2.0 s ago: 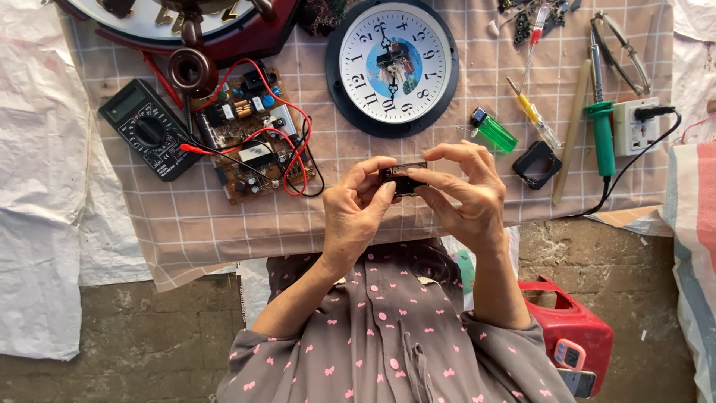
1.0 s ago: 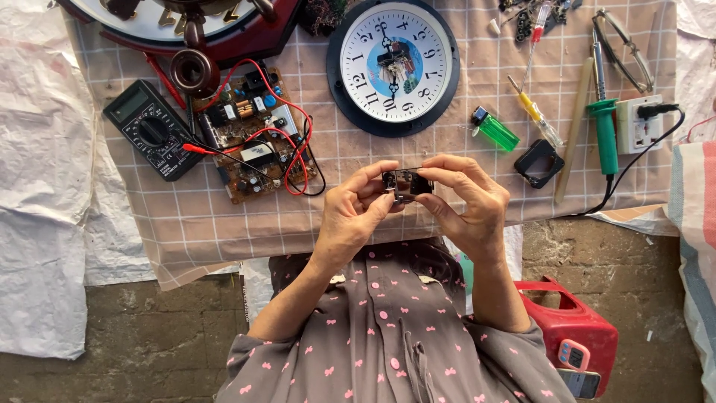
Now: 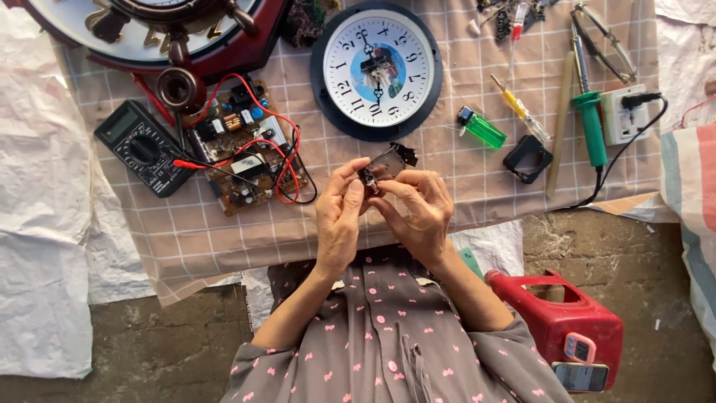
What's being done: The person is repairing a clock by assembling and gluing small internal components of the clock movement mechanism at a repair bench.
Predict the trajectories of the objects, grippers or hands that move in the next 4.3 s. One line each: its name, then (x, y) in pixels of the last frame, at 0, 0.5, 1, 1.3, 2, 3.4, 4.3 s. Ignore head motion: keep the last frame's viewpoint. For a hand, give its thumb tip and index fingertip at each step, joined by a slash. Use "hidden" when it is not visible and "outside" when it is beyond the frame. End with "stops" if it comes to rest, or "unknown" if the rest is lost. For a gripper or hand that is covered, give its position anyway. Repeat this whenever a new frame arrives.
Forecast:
translucent clock movement case: (381, 170) (382, 173) (381, 174) (380, 175) (373, 176) (361, 173) (364, 174)
small black plastic plate: (404, 153) (404, 153) (404, 153) (404, 153) (404, 153) (399, 163) (374, 180)
left hand: (357, 181)/(367, 160) (362, 183)/(367, 161) (367, 187)/(367, 164) (369, 190)/(364, 163) (363, 190)/(359, 165) (350, 188)/(346, 162) (352, 190)/(348, 161)
right hand: (370, 196)/(379, 184) (372, 192)/(381, 184) (372, 191)/(383, 182) (368, 194)/(379, 190) (366, 196)/(372, 191) (400, 166)/(406, 150) (385, 180)/(375, 170)

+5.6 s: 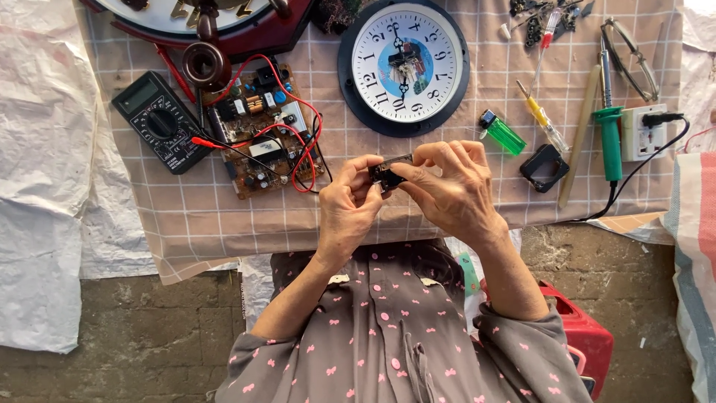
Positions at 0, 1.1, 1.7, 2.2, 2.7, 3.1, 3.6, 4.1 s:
translucent clock movement case: (390, 172) (396, 177) (396, 178) (395, 179) (404, 182) stops
left hand: (379, 187)/(381, 158) (381, 189)/(388, 159) (383, 190)/(390, 162) (379, 188)/(386, 159) (387, 192)/(395, 163) (387, 193)/(394, 164) (395, 188)/(393, 163) (392, 183)/(392, 161)
right hand: (400, 178)/(394, 166) (404, 184)/(401, 174) (404, 184)/(402, 174) (403, 187)/(403, 161) (408, 182)/(411, 176) (407, 181)/(411, 181) (404, 180)/(408, 179) (489, 140)/(485, 126)

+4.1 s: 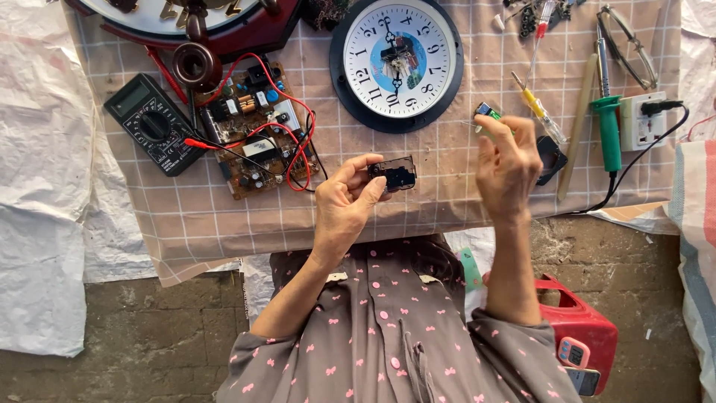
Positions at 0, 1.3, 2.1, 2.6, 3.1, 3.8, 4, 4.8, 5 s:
translucent clock movement case: (393, 175) (403, 173) (406, 181) (407, 180) (403, 178) (392, 165) (392, 158) (396, 150) (396, 151)
small black plastic plate: (397, 177) (407, 176) (412, 184) (412, 183) (407, 182) (395, 170) (395, 162) hidden hidden
small white gear with thin shaft: (478, 129) (433, 196) (429, 203) (422, 199) (415, 190) (398, 179) hidden hidden hidden
left hand: (383, 180)/(382, 157) (388, 190)/(383, 160) (392, 191)/(391, 164) (392, 194)/(391, 165) (394, 195)/(394, 169) (392, 180)/(384, 155) (393, 169)/(385, 148) (394, 150)/(388, 139) (393, 151)/(388, 140)
right hand: (481, 133)/(477, 119) (435, 190)/(437, 190) (430, 199)/(435, 199) (420, 194)/(426, 193) (413, 184)/(417, 186) (399, 175)/(402, 175) (402, 163)/(403, 169) (410, 158)/(412, 163) (414, 162)/(417, 165)

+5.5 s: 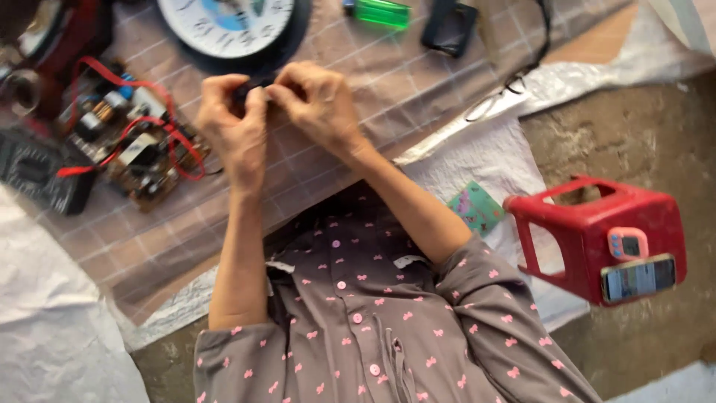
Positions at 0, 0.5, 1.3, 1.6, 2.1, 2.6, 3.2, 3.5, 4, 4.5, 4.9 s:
translucent clock movement case: (255, 88) (258, 81) (272, 77) (275, 80) (271, 85) (271, 80) (263, 82) (272, 79) (266, 83) stops
small white gear with thin shaft: hidden hidden hidden hidden hidden hidden hidden hidden (272, 60) (260, 124) (265, 126)
left hand: (254, 88)/(245, 82) (245, 97)/(228, 90) (249, 99)/(238, 96) (249, 92)/(237, 91) (237, 85)/(228, 81) (228, 81)/(222, 76) (216, 70)/(216, 66) (232, 69)/(226, 64) (205, 68)/(197, 60) (259, 123)/(249, 106) (265, 124)/(257, 115)
right hand: (271, 89)/(278, 94) (263, 94)/(268, 97) (254, 91)/(266, 96) (253, 87)/(262, 87) (245, 85)/(254, 80) (231, 86)/(236, 68) (238, 71)/(237, 63) (247, 60)/(246, 51) (271, 63)/(281, 38) (269, 130)/(275, 114) (275, 130)/(274, 129)

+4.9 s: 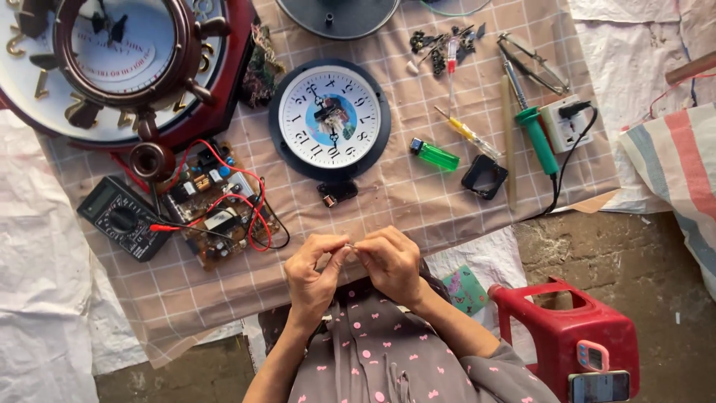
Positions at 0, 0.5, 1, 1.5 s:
small white gear with thin shaft: (350, 246) (418, 195) (466, 159) (426, 153)
left hand: (353, 246)/(350, 240) (317, 222)/(317, 217) (308, 209)/(309, 204) (307, 205)/(308, 199)
right hand: (355, 248)/(355, 247) (427, 201)/(428, 208) (485, 161)/(473, 175) (429, 156)/(435, 160)

